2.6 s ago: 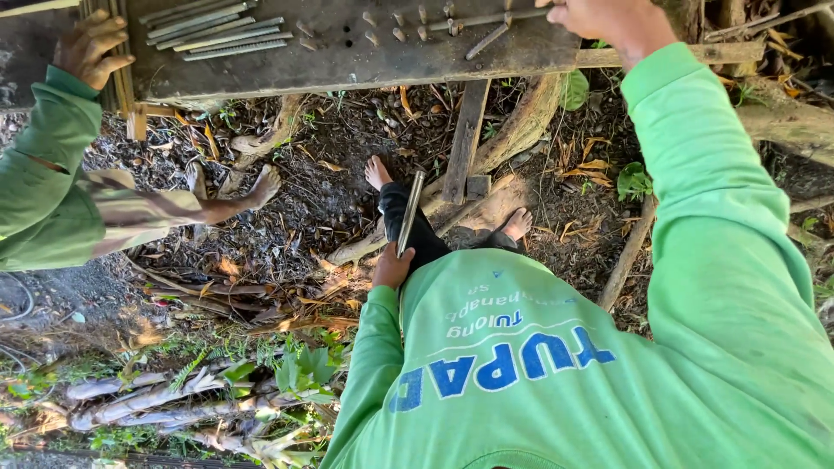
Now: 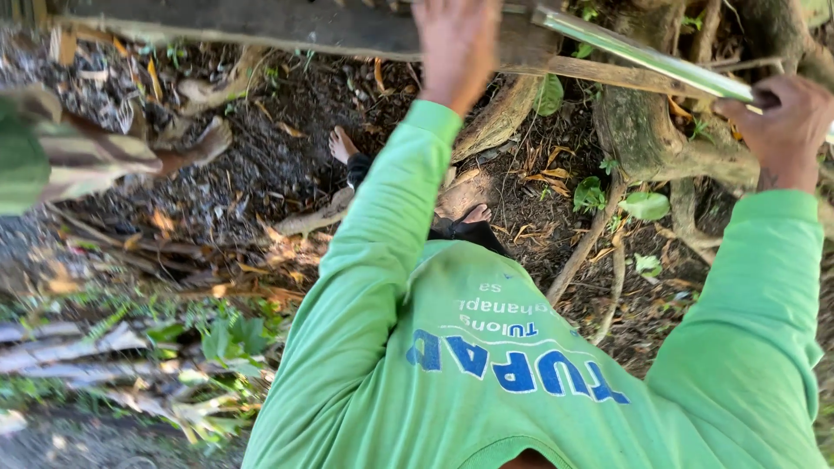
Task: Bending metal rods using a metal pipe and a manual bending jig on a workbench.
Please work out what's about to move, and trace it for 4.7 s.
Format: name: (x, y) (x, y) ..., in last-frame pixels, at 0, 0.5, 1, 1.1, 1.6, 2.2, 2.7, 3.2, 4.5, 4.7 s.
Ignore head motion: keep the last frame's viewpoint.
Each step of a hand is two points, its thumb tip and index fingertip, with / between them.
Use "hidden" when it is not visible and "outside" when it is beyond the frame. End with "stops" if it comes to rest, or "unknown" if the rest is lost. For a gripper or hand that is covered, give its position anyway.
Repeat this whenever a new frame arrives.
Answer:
shiny metal pipe: (678, 70) (692, 69) (696, 63) (692, 60) (683, 52) (648, 57) (658, 49) (652, 46) hidden hidden
short ribbed steel rod: hidden hidden (492, 2) (491, 1) (481, 4) (469, 1) outside outside hidden hidden
right hand: (733, 113)/(755, 111) (736, 107)/(756, 105) (736, 94)/(758, 88) (731, 91)/(754, 85) (720, 83)/(746, 76) (695, 88)/(715, 76) (711, 92)/(731, 83) (715, 83)/(730, 73) unknown

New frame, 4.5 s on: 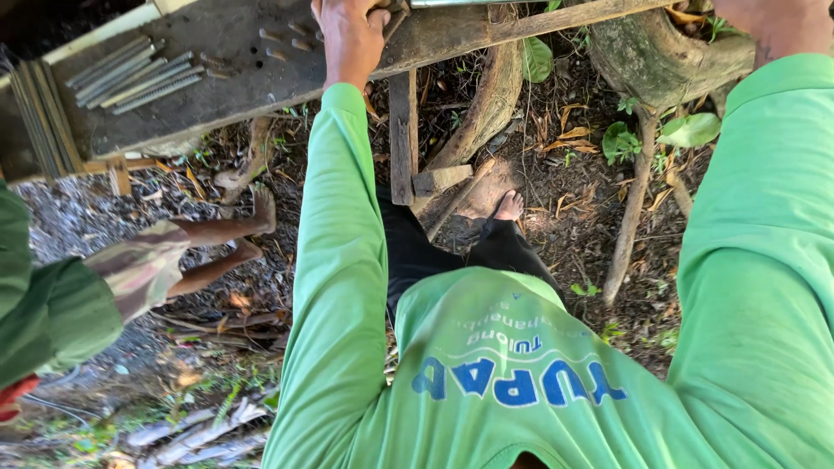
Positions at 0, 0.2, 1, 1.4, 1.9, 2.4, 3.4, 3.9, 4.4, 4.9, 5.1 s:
shiny metal pipe: hidden hidden hidden (612, 101) (619, 120) (674, 68) (673, 63) (701, 51) (730, 4) outside outside

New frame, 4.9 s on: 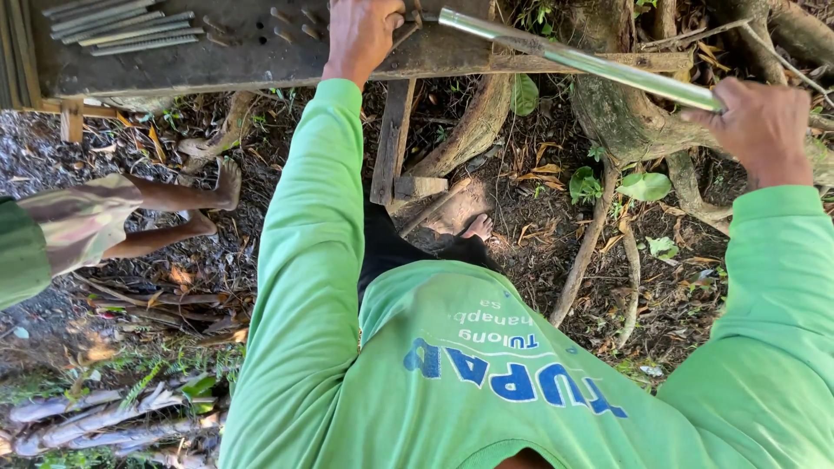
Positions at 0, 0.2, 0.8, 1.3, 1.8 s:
shiny metal pipe: (599, 66) (603, 43) (581, 57) (591, 60) hidden
left hand: (404, 15)/(399, 12) (405, 9)/(400, 9) (404, 12)/(398, 12) (405, 16)/(403, 14) (630, 204)/(626, 183)
right hand: (693, 120)/(737, 122) (704, 92)/(747, 86) (666, 104)/(707, 108) (678, 103)/(703, 107) unknown

